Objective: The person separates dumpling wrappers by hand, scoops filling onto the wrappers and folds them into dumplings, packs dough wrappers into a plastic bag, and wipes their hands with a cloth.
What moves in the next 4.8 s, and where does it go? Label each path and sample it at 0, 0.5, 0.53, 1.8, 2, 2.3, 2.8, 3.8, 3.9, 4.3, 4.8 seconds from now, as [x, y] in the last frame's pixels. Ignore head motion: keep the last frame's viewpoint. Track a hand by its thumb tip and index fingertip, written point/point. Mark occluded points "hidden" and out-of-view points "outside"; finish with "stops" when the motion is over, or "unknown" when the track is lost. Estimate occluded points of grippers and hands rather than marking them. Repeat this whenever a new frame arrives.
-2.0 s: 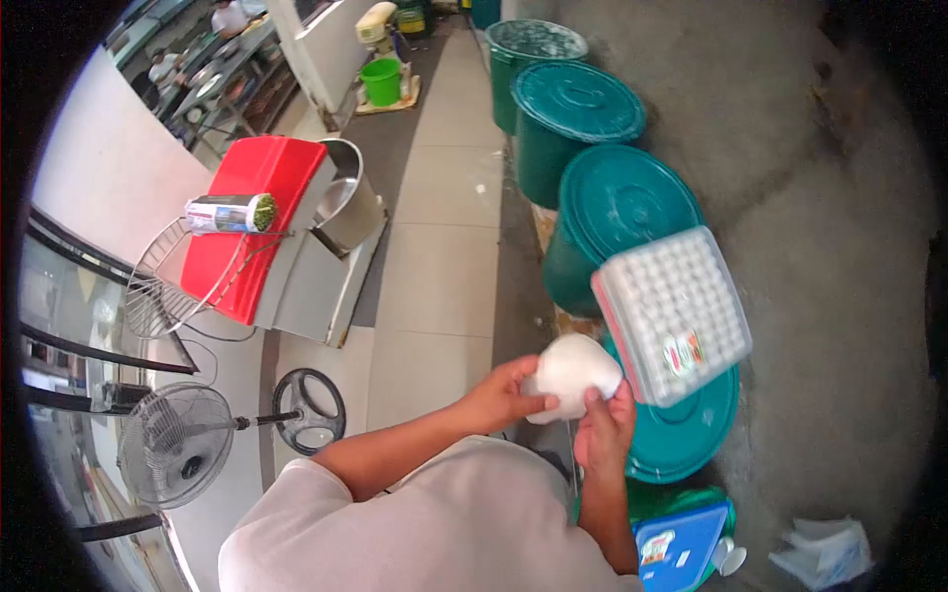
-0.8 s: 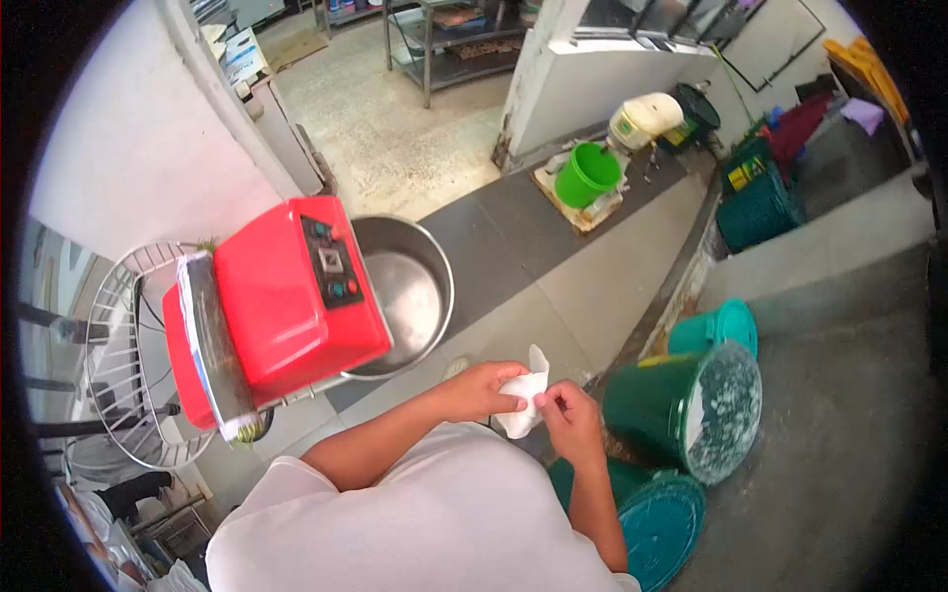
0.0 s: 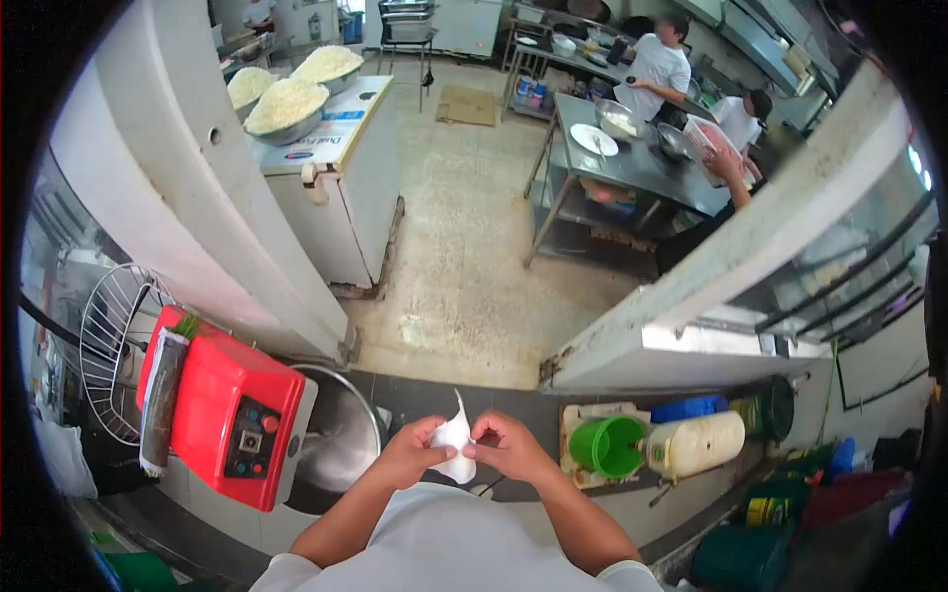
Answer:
stack of round white dumpling wrappers: [455, 445] [475, 234] [473, 223] [436, 261] [426, 257] [399, 245] [410, 197] [471, 86] [481, 70] [505, 55] [534, 46]
white dumpling wrapper: hidden hidden hidden hidden hidden [441, 239] [509, 181] [504, 86] [508, 75] [526, 71] [552, 58]
left hand: [453, 445]/[457, 427] [471, 236]/[474, 231] [469, 225]/[473, 221] [428, 264]/[428, 257] [416, 260]/[417, 252] [392, 253]/[393, 243] [406, 200]/[404, 197] [470, 87]/[467, 87] [479, 72]/[477, 72] [503, 57]/[502, 56] [533, 47]/[532, 47]
right hand: [467, 442]/[477, 434] [483, 238]/[485, 238] [482, 226]/[484, 227] [458, 260]/[462, 252] [460, 256]/[465, 244] [457, 235]/[462, 225] [515, 176]/[521, 170] [509, 86]/[511, 85] [516, 76]/[519, 75] [531, 70]/[533, 71] [556, 57]/[558, 58]

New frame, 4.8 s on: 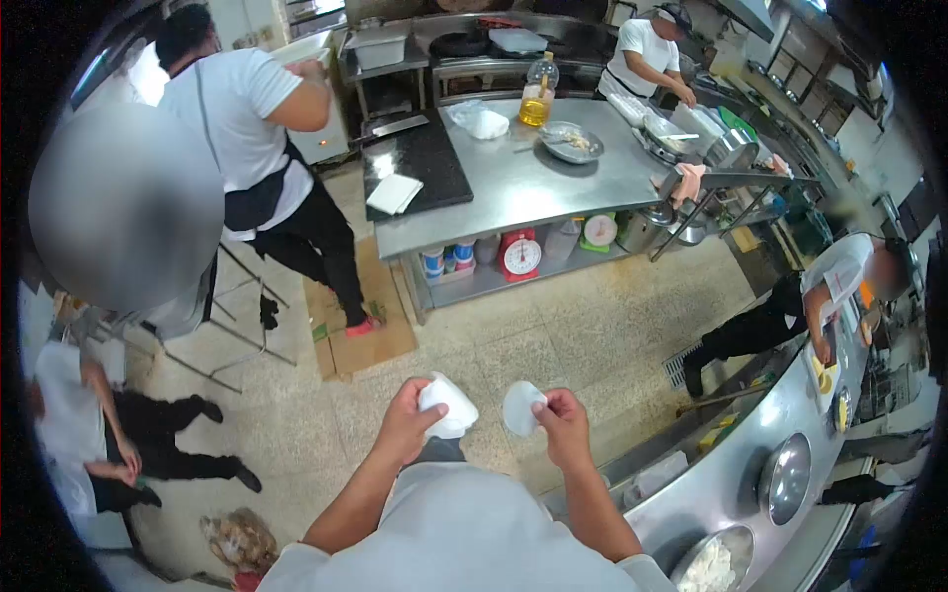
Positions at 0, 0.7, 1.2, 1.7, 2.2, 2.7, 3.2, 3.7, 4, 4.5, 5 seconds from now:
stack of round white dumpling wrappers: [447, 407] [554, 164] [550, 137] stops
white dumpling wrapper: [523, 408] [616, 225] [551, 150] [531, 141] [559, 159] [545, 157] [570, 167] [571, 164] [570, 165] [570, 170] [558, 166]
metal filling spatula: hidden [540, 148] [540, 148] [554, 148] [586, 158] [593, 162] [599, 172] [607, 167] [602, 164] [593, 174] [590, 170]
left hand: [443, 402]/[437, 382] [551, 159]/[545, 152] [526, 146]/[546, 152] [516, 132]/[525, 135] [555, 149]/[552, 154] [534, 143]/[539, 149] [559, 153]/[563, 160] [561, 150]/[567, 157] [560, 152]/[566, 158] [561, 157]/[567, 164] [547, 152]/[555, 160]
right hand: [535, 401]/[541, 397] [616, 217]/[621, 215] [564, 139]/[561, 135] [533, 133]/[530, 129] [605, 142]/[603, 139] [613, 145]/[610, 147] [619, 159]/[614, 157] [627, 162]/[621, 159] [621, 160]/[616, 157] [613, 169]/[608, 168] [614, 165]/[606, 162]

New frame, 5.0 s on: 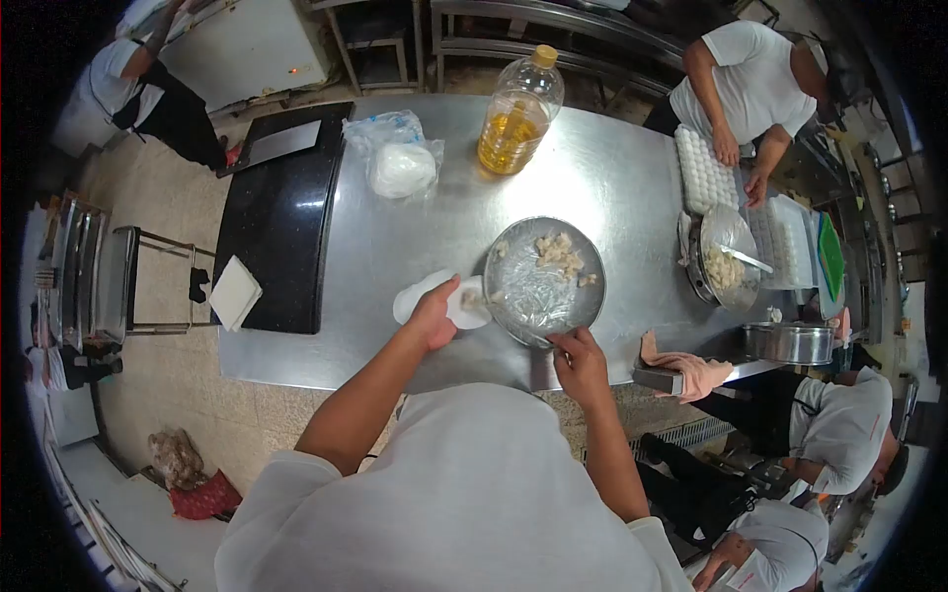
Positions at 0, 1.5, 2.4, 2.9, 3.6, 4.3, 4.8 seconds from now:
white dumpling wrapper: [470, 303] [489, 277] [533, 342] [532, 372] [543, 363] [552, 353] [553, 352]
metal filling spatula: [524, 329] [588, 324] [629, 326] stops
left hand: [461, 273]/[480, 279] [469, 245]/[494, 247] [547, 386]/[539, 296] [552, 409]/[546, 354] [559, 380]/[560, 345] [559, 377]/[563, 338] [555, 370]/[557, 331]
right hand: [563, 349]/[555, 335] [595, 358]/[596, 340] [560, 366]/[585, 337] [571, 371]/[589, 365] [569, 370]/[582, 358] [572, 359]/[579, 351] [567, 356]/[573, 346]

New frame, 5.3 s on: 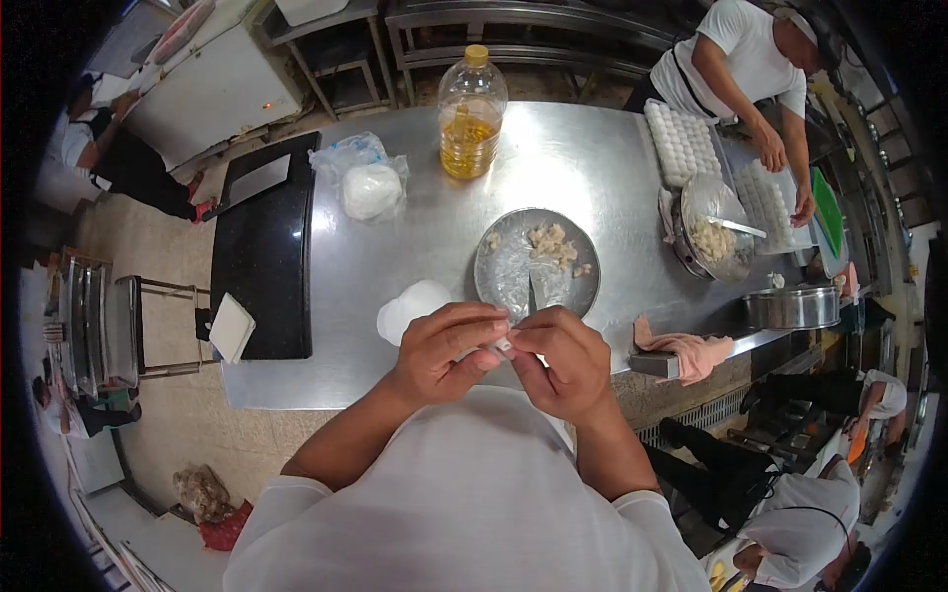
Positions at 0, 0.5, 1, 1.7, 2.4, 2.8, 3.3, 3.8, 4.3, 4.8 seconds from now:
stack of round white dumpling wrappers: [409, 309] [409, 309] [409, 309] [418, 311] [436, 318] [423, 336] [442, 337] [393, 317] stops
white dumpling wrapper: [502, 343] [493, 309] [498, 289] hidden hidden hidden hidden hidden hidden hidden
left hand: [501, 353]/[502, 321] [473, 304]/[479, 258] [449, 304]/[457, 272] [400, 318]/[389, 296] [426, 319]/[431, 296] [426, 333]/[434, 294] [434, 328]/[440, 287] [442, 303]/[463, 303] [468, 301]/[476, 301] [466, 280]/[482, 284]
right hand: [516, 341]/[520, 332] [498, 331]/[501, 288] [514, 299]/[510, 269] [699, 180]/[701, 176] [441, 344]/[463, 330] [442, 345]/[464, 339] [494, 302]/[499, 283] [494, 333]/[498, 321] [581, 325]/[579, 314] [566, 315]/[559, 300]

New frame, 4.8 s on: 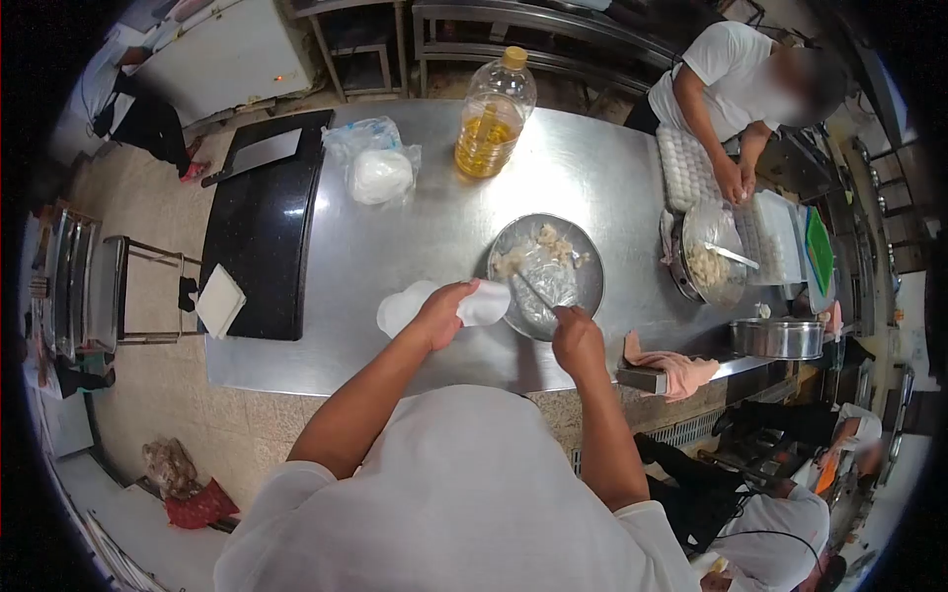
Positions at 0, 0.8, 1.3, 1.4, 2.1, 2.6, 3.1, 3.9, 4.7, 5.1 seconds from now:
white dumpling wrapper: [483, 303] [472, 313] [472, 317] [463, 312] [467, 312] [460, 313] [468, 289] [495, 320] [487, 387] [481, 380]
metal filling spatula: [539, 296] [524, 318] [525, 327] [527, 328] [527, 332] [507, 337] [545, 327] [557, 335] stops
left hand: [471, 277]/[485, 283] [469, 292]/[483, 291] [466, 296]/[483, 292] [460, 289]/[473, 291] [455, 280]/[479, 289] [445, 281]/[473, 290] [441, 258]/[474, 262] [437, 300]/[508, 280] [501, 439]/[523, 364] [505, 422]/[514, 363]
right hand: [565, 323]/[560, 307] [552, 348]/[546, 331] [551, 354]/[544, 340] [555, 353]/[550, 339] [564, 360]/[557, 343] [549, 373]/[540, 354] [563, 364]/[564, 346] [526, 348]/[542, 339] [528, 389]/[548, 374] [518, 393]/[530, 379]

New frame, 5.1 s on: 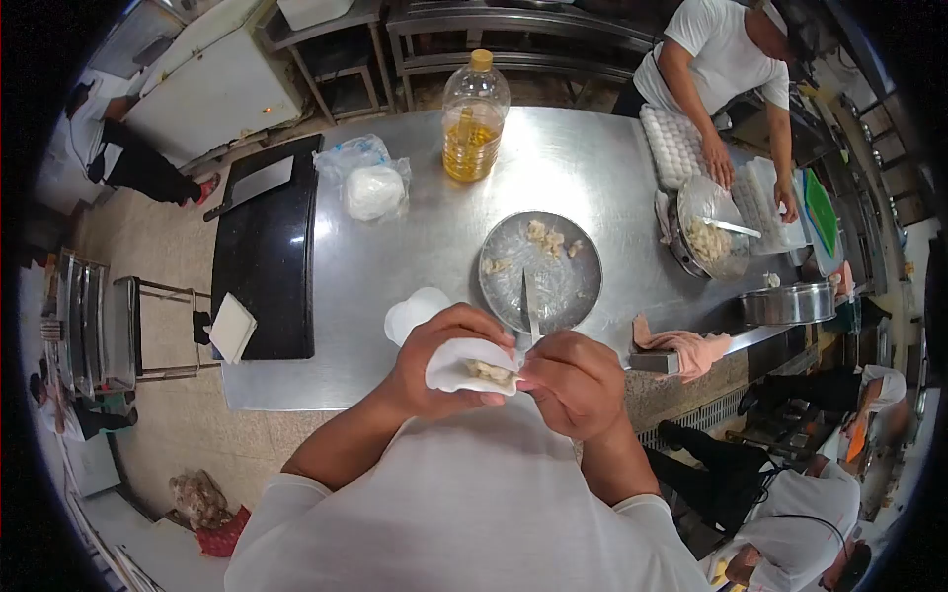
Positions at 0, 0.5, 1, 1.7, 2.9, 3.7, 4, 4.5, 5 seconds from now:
white dumpling wrapper: [474, 369] [478, 363] [482, 356] [489, 352] [509, 320] [505, 311] [606, 218] hidden hidden
left hand: [503, 409]/[505, 348] [503, 394]/[504, 349] [503, 390]/[503, 338] [500, 374]/[500, 326] [498, 336]/[506, 288] [483, 299]/[499, 269] [415, 307]/[408, 276] [407, 322]/[399, 295] [399, 317]/[397, 306]
right hand: [512, 378]/[521, 362] [516, 362]/[526, 351] [514, 355]/[518, 340] [510, 352]/[513, 333] [518, 340]/[525, 322] [516, 320]/[510, 286] [604, 215]/[608, 208] [658, 192]/[662, 187] [566, 291]/[564, 287]

